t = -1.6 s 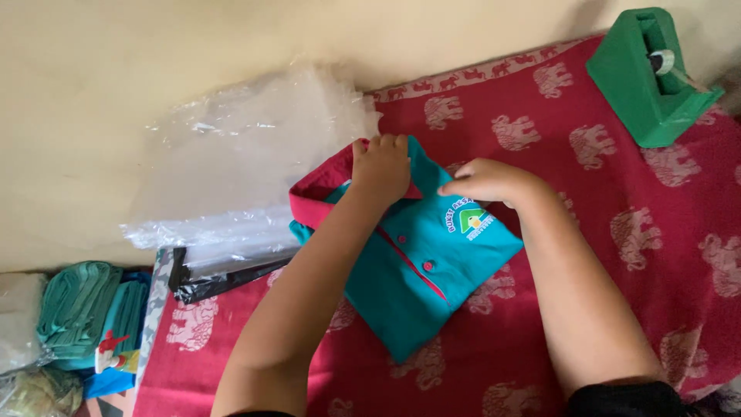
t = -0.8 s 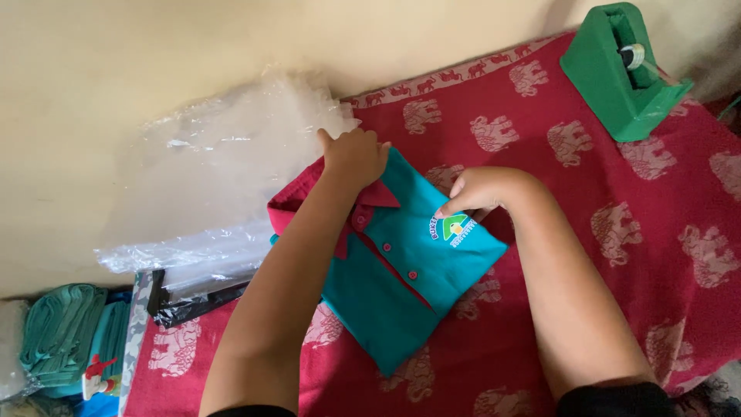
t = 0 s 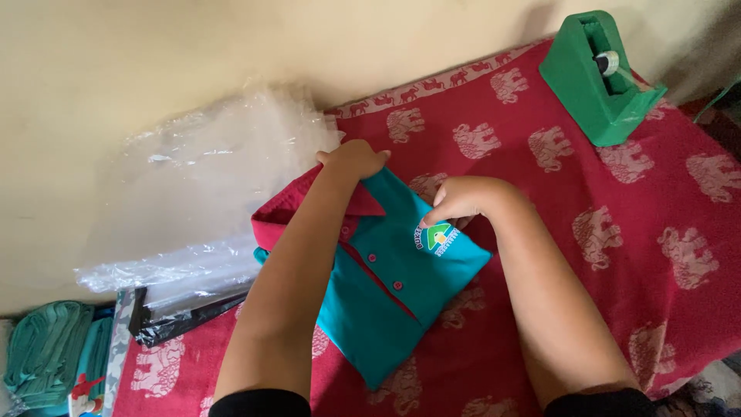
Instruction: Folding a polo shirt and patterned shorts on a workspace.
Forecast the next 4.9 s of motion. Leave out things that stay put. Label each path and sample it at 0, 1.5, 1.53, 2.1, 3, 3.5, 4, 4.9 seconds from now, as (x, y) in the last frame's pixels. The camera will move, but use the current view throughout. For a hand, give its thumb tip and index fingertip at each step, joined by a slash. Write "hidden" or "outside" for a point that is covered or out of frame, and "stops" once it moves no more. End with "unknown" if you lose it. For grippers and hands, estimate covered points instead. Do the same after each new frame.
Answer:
teal polo shirt with red collar: (373, 264) (368, 269) (367, 269) (361, 273) (361, 274) (360, 275) (363, 268) (461, 152)
left hand: (378, 151)/(363, 151) (285, 310)/(280, 287) (287, 308)/(280, 286) (298, 312)/(289, 296) (310, 304)/(312, 299) (285, 307)/(279, 291) (308, 279)/(301, 290) (398, 174)/(384, 127)
right hand: (426, 228)/(439, 225) (325, 266)/(337, 252) (318, 282)/(330, 266) (317, 307)/(325, 308) (308, 311)/(313, 308) (346, 258)/(345, 241) (381, 204)/(412, 189) (523, 105)/(530, 85)

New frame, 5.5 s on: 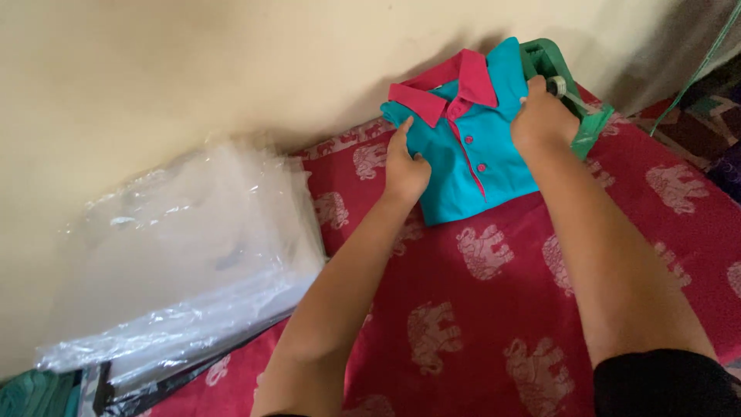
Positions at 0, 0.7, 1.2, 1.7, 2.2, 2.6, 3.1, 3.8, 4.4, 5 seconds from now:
left hand: (415, 160)/(410, 120) (417, 157)/(401, 130) (460, 181)/(445, 151) (454, 249)/(433, 207) (509, 378)/(488, 303) outside/(603, 412) outside outside outside outside
right hand: (526, 101)/(535, 85) (505, 110)/(512, 90) (466, 137)/(477, 114) (489, 204)/(498, 162) (570, 329)/(572, 280) (682, 399)/(678, 338) outside outside outside outside

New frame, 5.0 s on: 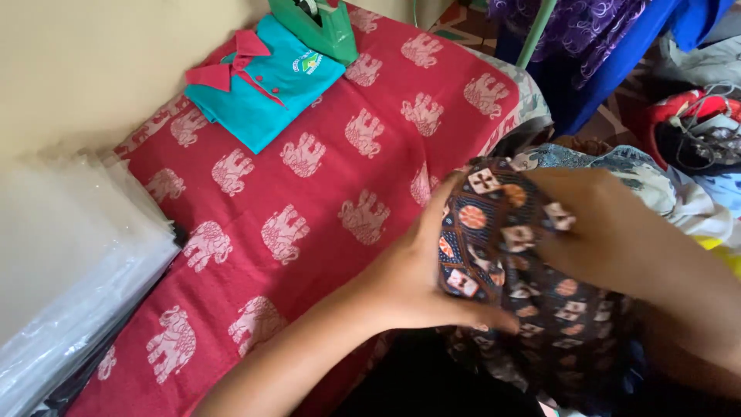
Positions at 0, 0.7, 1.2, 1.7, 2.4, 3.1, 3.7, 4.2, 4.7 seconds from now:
brown patterned shorts: (533, 284) (465, 271) (472, 247) (169, 296) (172, 321) (214, 288) (178, 299) (186, 279) (167, 267)
navy and red garment: hidden (608, 370) (607, 323) (606, 284) (495, 330) hidden hidden hidden hidden
left hand: (499, 318)/(462, 175) (397, 260)/(405, 214) (324, 243)/(342, 224) outside outside (51, 400)/(36, 368) outside outside outside
right hand: (549, 243)/(516, 208) (581, 341)/(529, 289) unknown

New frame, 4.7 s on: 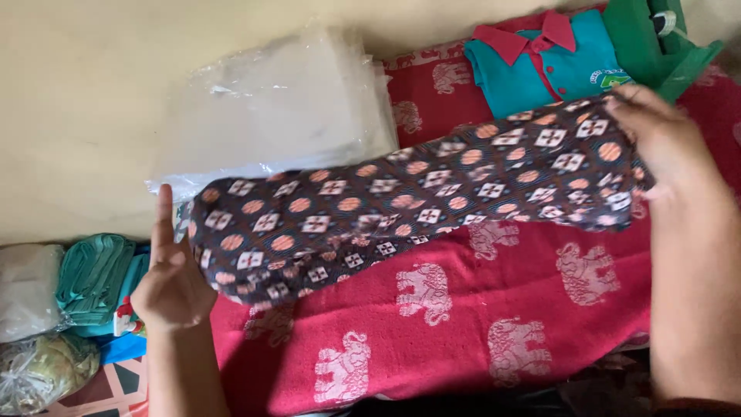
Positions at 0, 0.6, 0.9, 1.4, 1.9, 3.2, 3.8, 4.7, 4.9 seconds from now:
brown patterned shorts: (411, 195) (411, 231) (406, 225) (403, 210) (382, 205) (422, 295) (429, 294) (416, 266) (414, 264)
left hand: (186, 264)/(178, 185) (244, 247)/(250, 242) (214, 254)/(217, 220) (203, 263)/(190, 202) (191, 236)/(186, 225) (213, 288)/(213, 268) (346, 225)/(339, 208) (288, 178)/(291, 163) (302, 192)/(294, 172)
right hand: (612, 109)/(607, 91) (548, 177)/(537, 158) (566, 157)/(567, 139) (443, 252)/(442, 220) (569, 168)/(563, 143) (540, 194)/(537, 175) (477, 175)/(473, 166) (475, 142)/(469, 120) (462, 138)/(456, 120)

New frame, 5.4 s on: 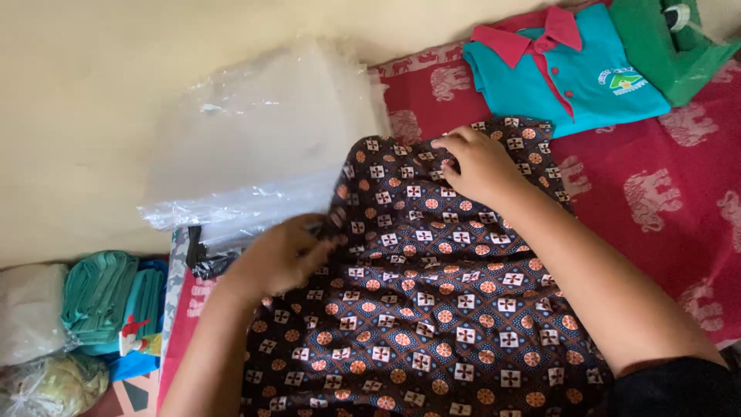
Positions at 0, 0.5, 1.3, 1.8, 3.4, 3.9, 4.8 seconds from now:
brown patterned shorts: (428, 290) (440, 301) (430, 305) (418, 299) (406, 221) (408, 230) (409, 258)
left hand: (331, 246)/(323, 264) (353, 277)/(353, 258) (333, 254)/(330, 235) (257, 196)/(257, 197) (187, 96)/(185, 85) (181, 115)/(174, 102) (240, 218)/(244, 217)
right hand: (445, 167)/(437, 146) (410, 205)/(388, 191) (420, 211)/(414, 200) (433, 192)/(420, 168) outside unknown

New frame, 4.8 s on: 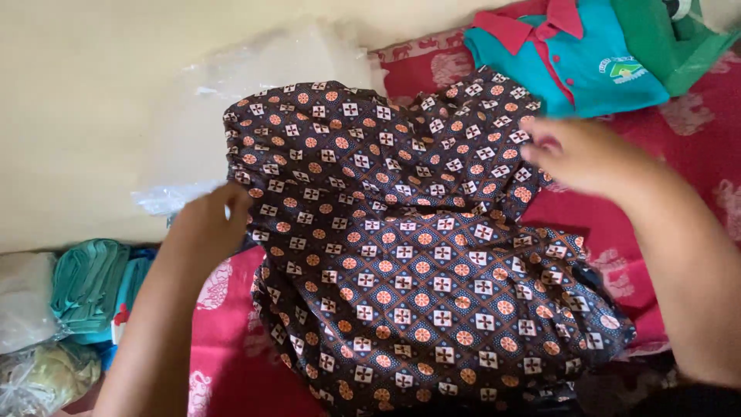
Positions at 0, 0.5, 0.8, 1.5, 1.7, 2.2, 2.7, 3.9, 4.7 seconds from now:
left hand: (240, 200)/(244, 199) (264, 299)/(260, 284) (234, 297)/(234, 288) (220, 334)/(207, 316) (214, 336)/(210, 325) (208, 337)/(195, 294) (213, 343)/(216, 303) (216, 341)/(230, 313) (167, 317)/(193, 299)
right hand: (531, 151)/(521, 125) (584, 317)/(609, 297) (619, 282)/(613, 280) (597, 318)/(631, 322) (596, 368)/(620, 363) (646, 342)/(635, 333) (624, 363)/(617, 342) (606, 384)/(607, 373) (684, 305)/(674, 310)

